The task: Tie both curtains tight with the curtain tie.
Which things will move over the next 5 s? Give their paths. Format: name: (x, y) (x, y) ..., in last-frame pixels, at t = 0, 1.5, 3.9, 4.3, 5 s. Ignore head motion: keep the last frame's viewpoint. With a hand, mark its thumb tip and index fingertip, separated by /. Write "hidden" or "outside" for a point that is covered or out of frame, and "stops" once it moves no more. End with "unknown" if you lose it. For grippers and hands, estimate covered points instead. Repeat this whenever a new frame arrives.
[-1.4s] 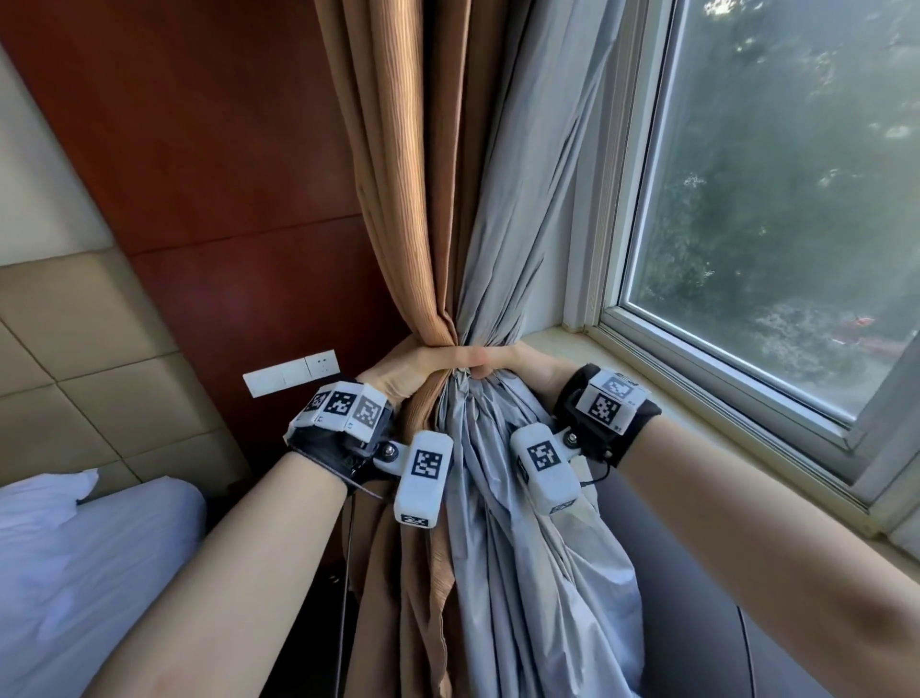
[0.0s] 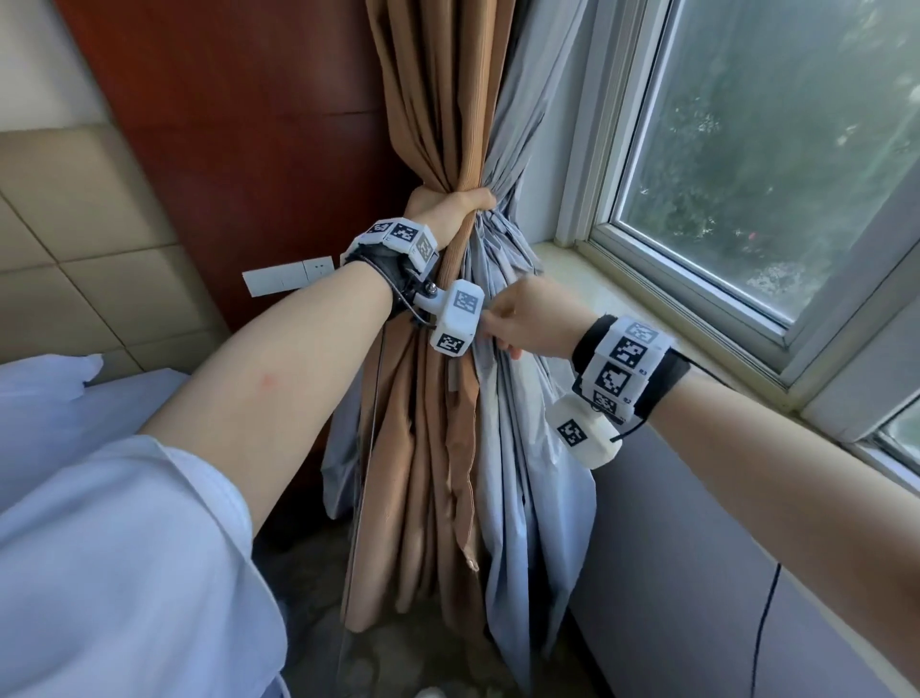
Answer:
brown curtain with grey lining: (457, 245) (473, 233) hidden (458, 225) (462, 222)
brown velcro curtain tie: (466, 396) (527, 389) hidden (467, 306) (471, 302)
right hand: (471, 309)/(498, 343) (496, 331)/(525, 289) unknown

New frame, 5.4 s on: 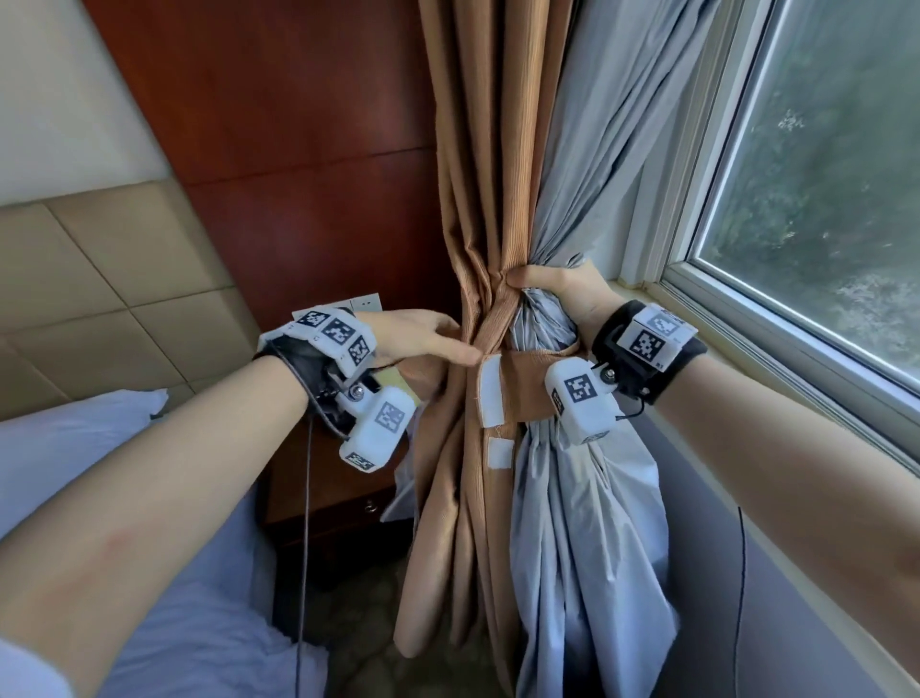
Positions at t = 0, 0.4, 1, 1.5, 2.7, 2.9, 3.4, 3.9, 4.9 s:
brown curtain with grey lining: (520, 295) (530, 289) (535, 272) (511, 277) (537, 271) (536, 270) (536, 272) (549, 273) (552, 279)
brown velcro curtain tie: (520, 386) (522, 383) (463, 385) (442, 418) (498, 375) (504, 371) (513, 363) (537, 359) (551, 352)
left hand: (482, 365)/(465, 353) (420, 367)/(426, 367) (414, 318)/(424, 328) (427, 375)/(478, 350) (503, 367)/(479, 371) (517, 355)/(481, 361) (517, 332)/(469, 350) (538, 352)/(489, 360) (548, 351)/(494, 281)
right hand: (500, 282)/(507, 256) (515, 276)/(527, 252) (519, 241)/(560, 236) (487, 265)/(523, 250) (515, 259)/(545, 246) (515, 261)/(541, 245) (521, 259)/(544, 243) (534, 265)/(553, 248) (545, 273)/(554, 252)

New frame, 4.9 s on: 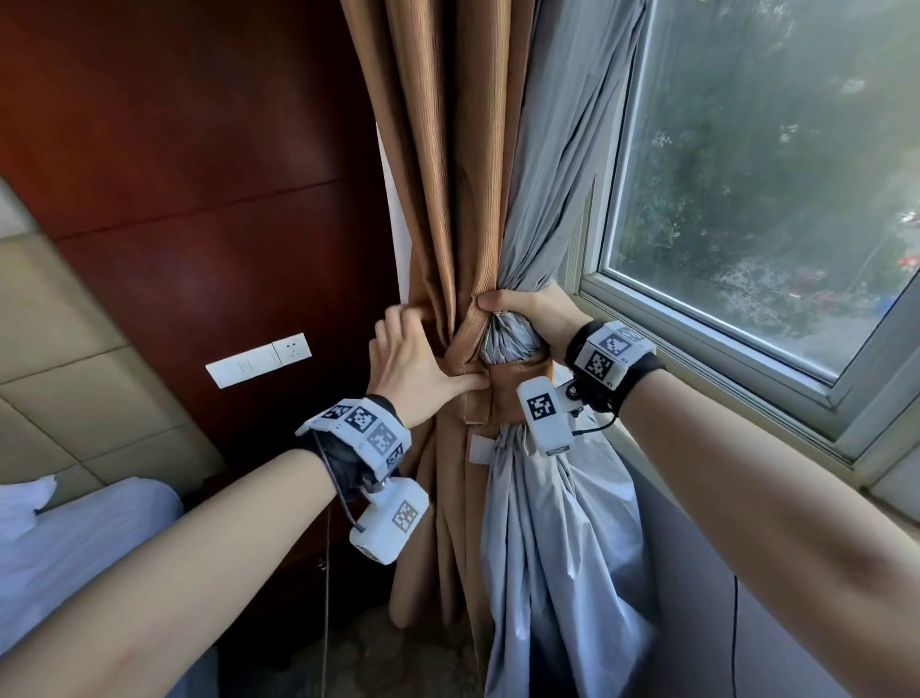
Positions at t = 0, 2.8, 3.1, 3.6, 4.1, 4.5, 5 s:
brown curtain with grey lining: (482, 309) (497, 322) (508, 315) (507, 280) (495, 297) (486, 180) (486, 180)
brown velcro curtain tie: (492, 394) (511, 345) (511, 345) (511, 345) (488, 369) (499, 362) (499, 362)
left hand: (487, 380)/(424, 315) (465, 291)/(460, 290) (505, 343)/(499, 297) (510, 270)/(474, 251) (449, 320)/(461, 320) (426, 316)/(422, 336) (289, 293)/(314, 296)
right hand: (474, 304)/(479, 282) (573, 271)/(552, 281) (507, 317)/(547, 253) (524, 266)/(533, 255) (537, 325)/(548, 329) (557, 326)/(552, 337) (684, 252)/(662, 287)

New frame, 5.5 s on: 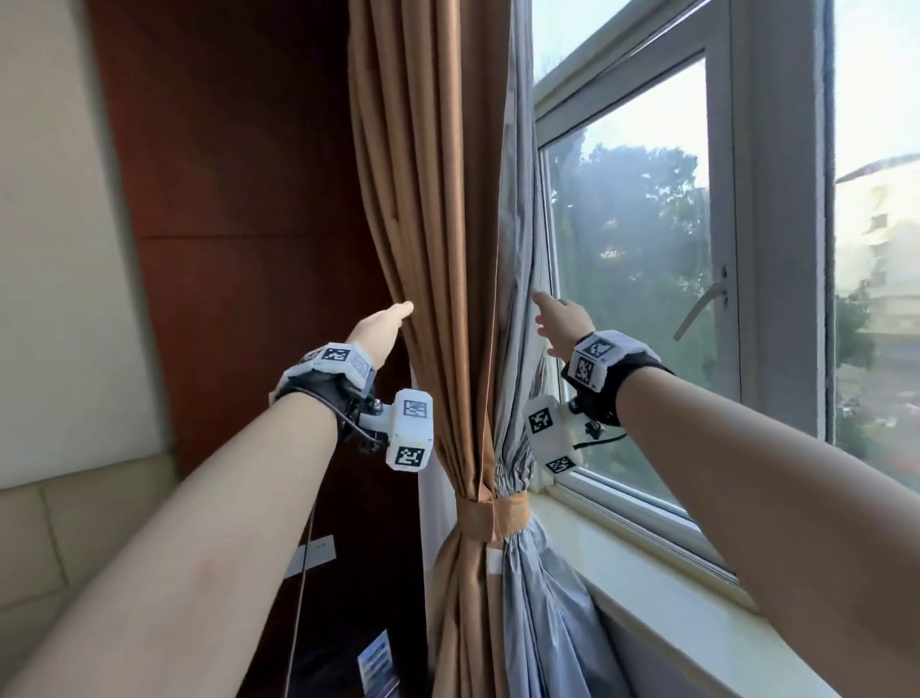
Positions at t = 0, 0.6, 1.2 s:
left hand: (413, 304)/(406, 313) (346, 284)/(338, 309) (375, 278)/(367, 283)
right hand: (527, 292)/(529, 318) (494, 266)/(492, 303) (518, 277)/(524, 293)

